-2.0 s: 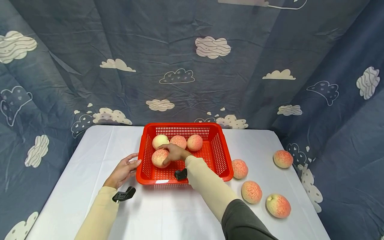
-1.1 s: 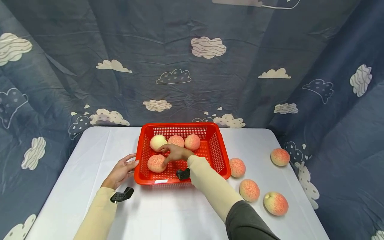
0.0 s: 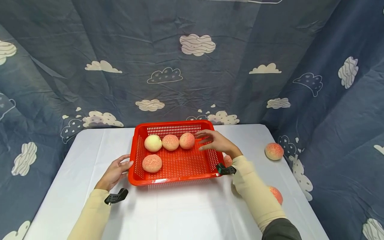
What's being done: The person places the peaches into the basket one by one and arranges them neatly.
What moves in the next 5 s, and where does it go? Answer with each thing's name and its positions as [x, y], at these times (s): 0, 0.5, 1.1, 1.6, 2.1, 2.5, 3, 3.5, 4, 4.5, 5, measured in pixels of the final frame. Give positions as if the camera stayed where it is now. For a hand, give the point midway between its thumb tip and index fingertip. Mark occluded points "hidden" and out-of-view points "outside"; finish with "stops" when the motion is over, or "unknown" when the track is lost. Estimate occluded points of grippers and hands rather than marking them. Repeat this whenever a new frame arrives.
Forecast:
pink peach: [229, 161] [229, 161] [229, 161] [232, 164] [232, 160] [232, 150] [224, 140] [207, 141] [189, 145] [176, 151] [171, 158]
right hand: [203, 142] [225, 141] [233, 156] [232, 162] [233, 157] [234, 147] [226, 138] [210, 140] [193, 143] [180, 150] [174, 157]

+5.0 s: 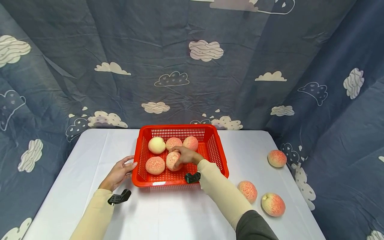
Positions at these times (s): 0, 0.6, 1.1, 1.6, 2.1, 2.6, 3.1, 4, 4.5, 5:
pink peach: [248, 191] [248, 191] [248, 191] [248, 191] [248, 191] [248, 191] [248, 191] [248, 193] [247, 190] [244, 182]
right hand: [178, 160] [176, 157] [180, 155] [191, 151] [205, 149] [224, 151] [239, 166] [246, 189] [245, 186] [243, 177]

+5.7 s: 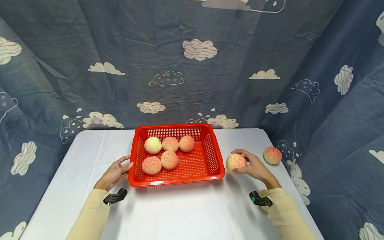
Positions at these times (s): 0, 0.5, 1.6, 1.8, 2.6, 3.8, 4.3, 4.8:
pink peach: [236, 163] [226, 156] [198, 146] [194, 147] [185, 155] [187, 159] stops
right hand: [237, 160] [228, 153] [200, 144] [196, 145] [186, 154] [195, 151] [212, 147] [233, 153]

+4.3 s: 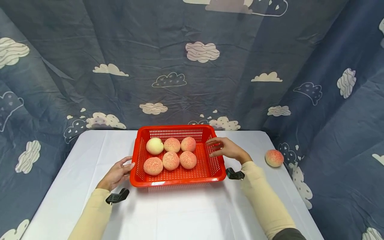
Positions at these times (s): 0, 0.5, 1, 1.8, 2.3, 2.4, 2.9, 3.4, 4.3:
yellow and red peach: [269, 198] [269, 198] [269, 198] [271, 202] [268, 201] [267, 200] [257, 184] [245, 164] [202, 157]
right hand: [213, 149] [235, 155] [257, 173] [270, 198] [267, 196] [267, 194] [258, 178] [246, 159] [203, 154]

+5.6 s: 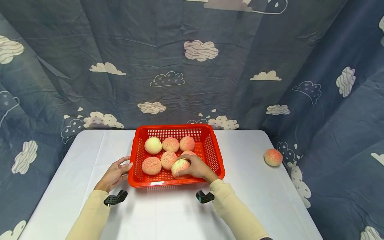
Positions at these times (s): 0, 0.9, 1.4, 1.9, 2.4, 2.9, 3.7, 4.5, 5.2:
red-blushed peach: [273, 157] [273, 157] [273, 157] [273, 157] [273, 157] [273, 157] [272, 157] [268, 157] [252, 155]
right hand: [181, 167] [188, 165] [197, 158] [211, 150] [235, 141] [266, 141] [274, 153] [271, 153] [254, 151]

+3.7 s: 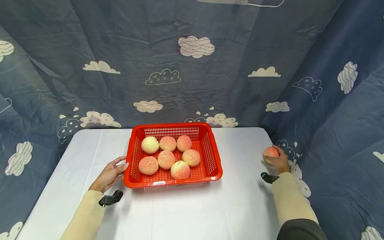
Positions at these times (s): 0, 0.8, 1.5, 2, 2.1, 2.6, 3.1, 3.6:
red-blushed peach: [271, 155] [267, 156] [249, 154] [231, 153] [225, 153] [207, 160] [198, 166] [198, 168]
right hand: [273, 151] [270, 151] [252, 150] [234, 148] [229, 148] [210, 156] [202, 166] [205, 168]

